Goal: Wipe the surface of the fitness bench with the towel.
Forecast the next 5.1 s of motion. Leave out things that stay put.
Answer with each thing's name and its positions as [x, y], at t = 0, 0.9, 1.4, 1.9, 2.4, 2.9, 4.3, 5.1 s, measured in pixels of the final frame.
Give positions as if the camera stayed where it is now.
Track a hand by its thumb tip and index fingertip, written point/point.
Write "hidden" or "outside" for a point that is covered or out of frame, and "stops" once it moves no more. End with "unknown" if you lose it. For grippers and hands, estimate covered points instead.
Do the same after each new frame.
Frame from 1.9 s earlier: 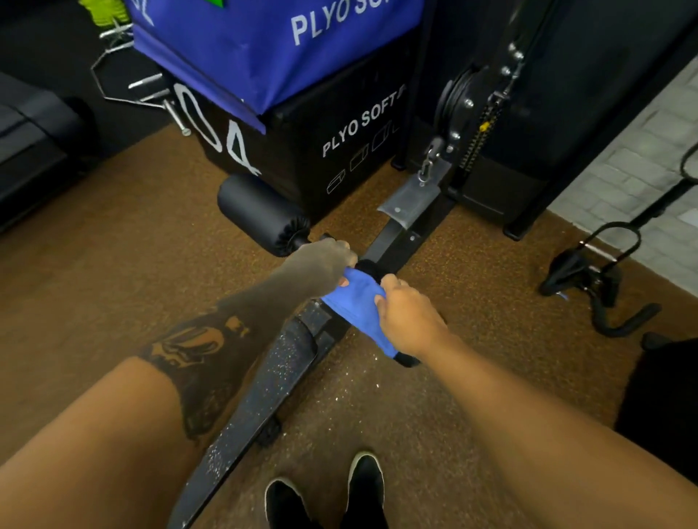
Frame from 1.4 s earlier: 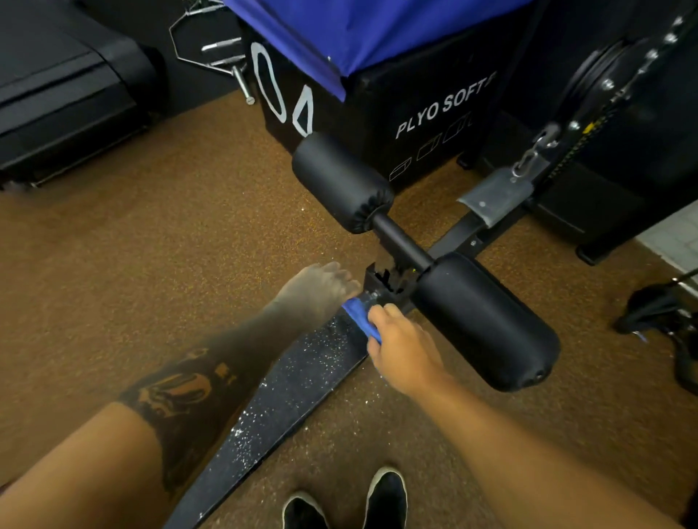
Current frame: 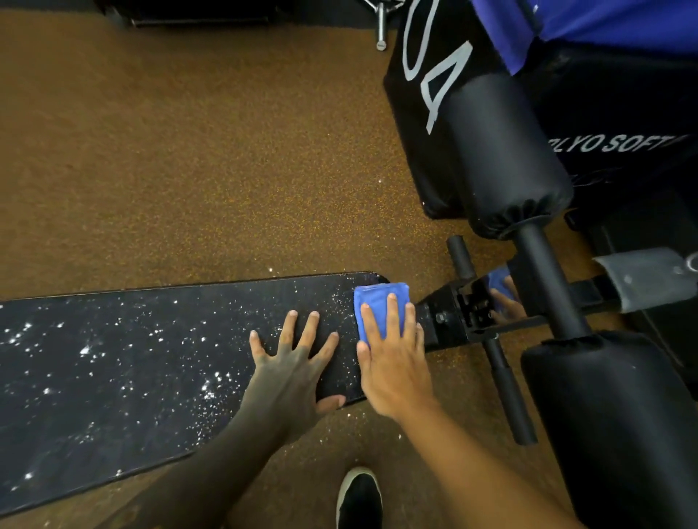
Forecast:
blue towel: [381, 311] [363, 331] [361, 317] [349, 321] [348, 338] [369, 349] [310, 317] [316, 334]
left hand: [349, 395]/[334, 327] [344, 408]/[320, 318] [338, 412]/[309, 317] [336, 411]/[303, 314] [336, 413]/[301, 315] [335, 414]/[301, 314] [296, 427]/[260, 309] [294, 430]/[267, 310]
right hand: [364, 341]/[372, 303] [341, 323]/[349, 280] [348, 305]/[349, 267] [336, 311]/[329, 275] [334, 355]/[336, 314] [358, 367]/[364, 330] [302, 316]/[277, 279] [311, 338]/[299, 299]

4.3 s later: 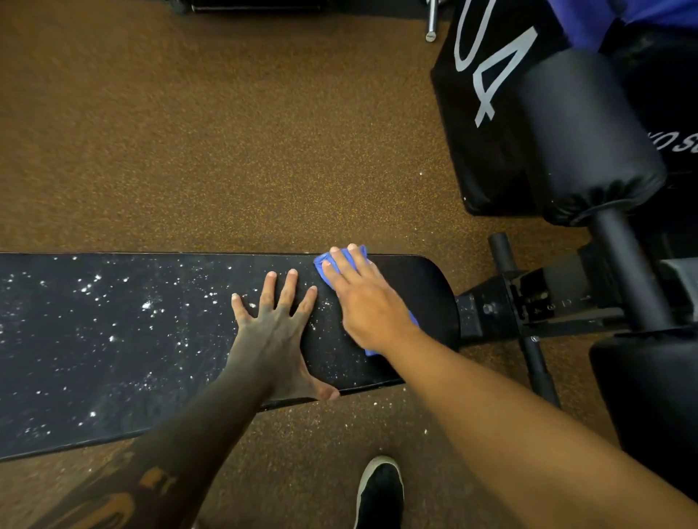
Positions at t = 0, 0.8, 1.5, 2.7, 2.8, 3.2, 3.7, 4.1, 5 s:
blue towel: [358, 294] [363, 311] [376, 348] [359, 343] [342, 340] [328, 331] [327, 299] [307, 301] [317, 310]
left hand: [342, 399]/[310, 282] [339, 402]/[316, 283] [318, 411]/[314, 291] [309, 408]/[287, 287] [308, 410]/[287, 287] [299, 411]/[283, 288] [294, 411]/[276, 290] [294, 412]/[268, 289] [253, 417]/[246, 291]
right hand: [349, 293]/[328, 254] [357, 315]/[348, 276] [376, 351]/[383, 308] [367, 318]/[375, 285] [342, 321]/[347, 281] [325, 313]/[311, 277] [323, 278]/[320, 239] [299, 278]/[277, 249] [303, 297]/[306, 262]

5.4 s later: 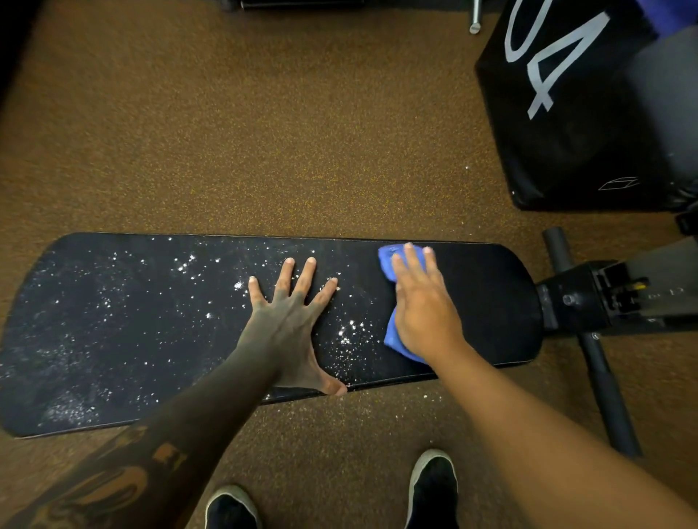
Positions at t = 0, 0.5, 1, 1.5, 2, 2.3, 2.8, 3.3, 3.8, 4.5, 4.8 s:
blue towel: [404, 301] [371, 333] [394, 329] [375, 366] [343, 369] [340, 370] [379, 346] [344, 330] [361, 292] [335, 273] [347, 278]
left hand: [348, 396]/[333, 273] [347, 397]/[331, 274] [338, 400]/[331, 278] [329, 402]/[329, 279] [309, 406]/[312, 281] [307, 405]/[311, 282] [307, 404]/[309, 281] [307, 405]/[305, 278] [304, 399]/[284, 274] [304, 399]/[282, 274] [299, 402]/[279, 275]
right hand: [404, 286]/[398, 257] [380, 332]/[356, 299] [403, 323]/[396, 285] [382, 365]/[380, 329] [346, 378]/[346, 335] [347, 384]/[348, 338] [389, 334]/[395, 299] [344, 315]/[338, 278] [367, 276]/[361, 235] [340, 257]/[321, 221] [354, 265]/[338, 230]

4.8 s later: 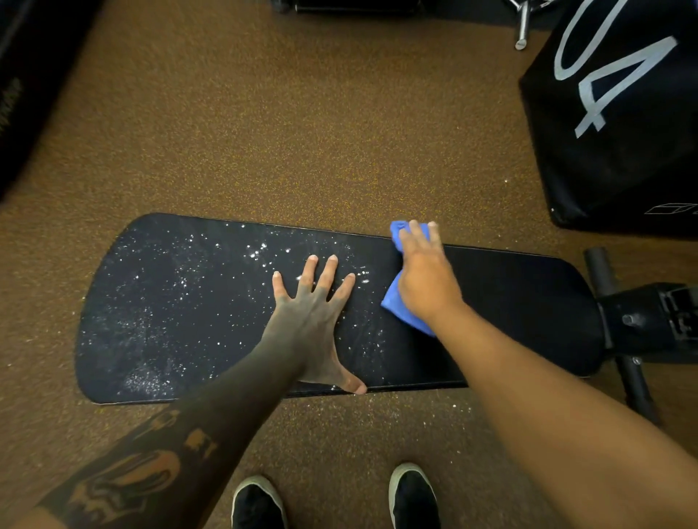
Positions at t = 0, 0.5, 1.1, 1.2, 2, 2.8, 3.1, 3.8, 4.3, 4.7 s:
blue towel: [409, 278] [396, 311] [392, 299] [370, 314] [393, 358] [336, 374] [329, 375] [332, 342] [352, 308] [355, 292]
left hand: [368, 395]/[349, 269] [336, 394]/[329, 268] [336, 395]/[329, 269] [337, 396]/[328, 271] [336, 397]/[328, 270] [312, 401]/[309, 274] [306, 402]/[306, 274] [303, 402]/[301, 272] [303, 396]/[292, 264] [301, 383]/[293, 259]
right hand: [418, 266]/[403, 230] [395, 294]/[392, 258] [403, 288]/[394, 247] [379, 304]/[357, 265] [406, 357]/[400, 315] [352, 388]/[336, 339] [345, 388]/[331, 339] [345, 332]/[322, 288] [367, 294]/[358, 253] [367, 280]/[365, 236]

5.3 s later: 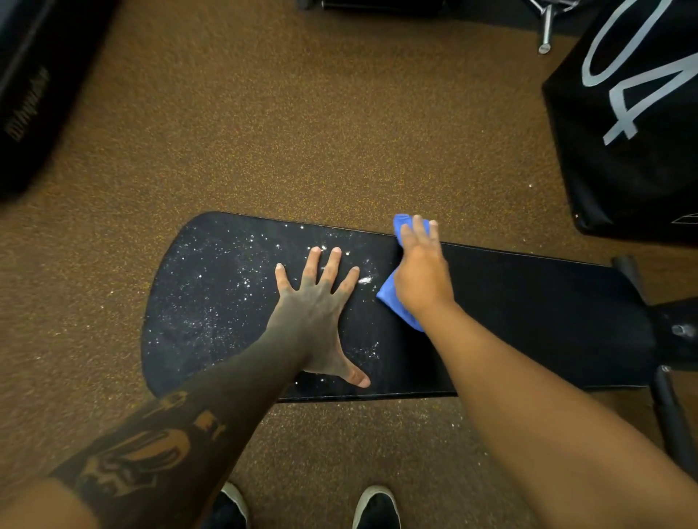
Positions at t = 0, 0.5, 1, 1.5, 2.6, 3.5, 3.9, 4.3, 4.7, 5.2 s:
blue towel: [407, 273] [393, 294] [389, 300] [368, 302] [349, 279] [329, 280] [335, 292] [335, 282] [321, 280] [295, 271]
left hand: [371, 386]/[354, 263] [370, 386]/[344, 261] [340, 372]/[316, 263] [340, 372]/[315, 263] [339, 370]/[314, 265] [341, 370]/[283, 252] [340, 370]/[286, 254] [339, 369]/[287, 255] [336, 367]/[282, 265] [318, 373]/[265, 273]
right hand: [422, 260]/[408, 219] [407, 281]/[386, 243] [401, 288]/[381, 250] [380, 288]/[354, 254] [343, 277]/[334, 248] [343, 278]/[319, 247] [320, 244]/[323, 215] [324, 247]/[327, 211] [307, 271]/[297, 237] [287, 259]/[280, 223]

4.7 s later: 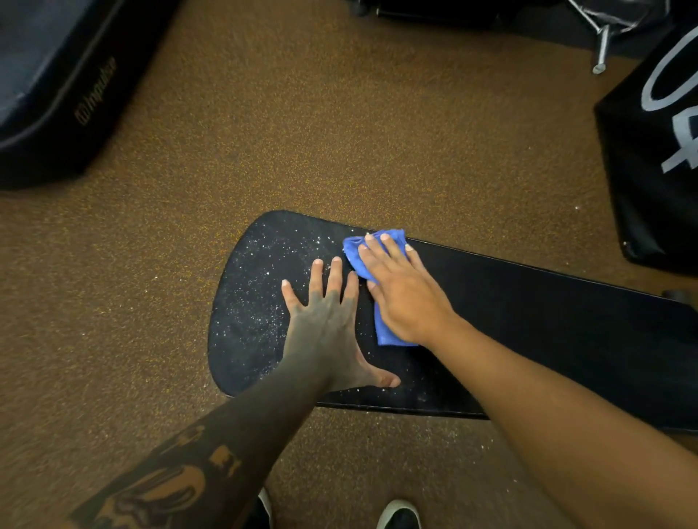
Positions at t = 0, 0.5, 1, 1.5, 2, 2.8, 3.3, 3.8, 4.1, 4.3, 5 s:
blue towel: [385, 288] [360, 277] [377, 265] [358, 270] [341, 286] [320, 299] [335, 266] [334, 256] [316, 252] [303, 253] [272, 256]
left hand: [401, 379]/[349, 269] [385, 383]/[332, 276] [378, 386]/[327, 278] [379, 384]/[326, 277] [308, 299]/[265, 246] [295, 299]/[260, 247] [292, 301]/[259, 248] [292, 300]/[259, 247] [293, 301]/[259, 248] [294, 306]/[243, 243] [273, 311]/[230, 259]
right hand: [372, 278]/[364, 243] [354, 264]/[349, 227] [379, 249]/[374, 212] [360, 255]/[345, 221] [332, 276]/[318, 241] [312, 298]/[290, 261] [332, 266]/[329, 224] [333, 238]/[325, 199] [314, 236]/[302, 196] [299, 238]/[276, 206] [268, 256]/[237, 228]

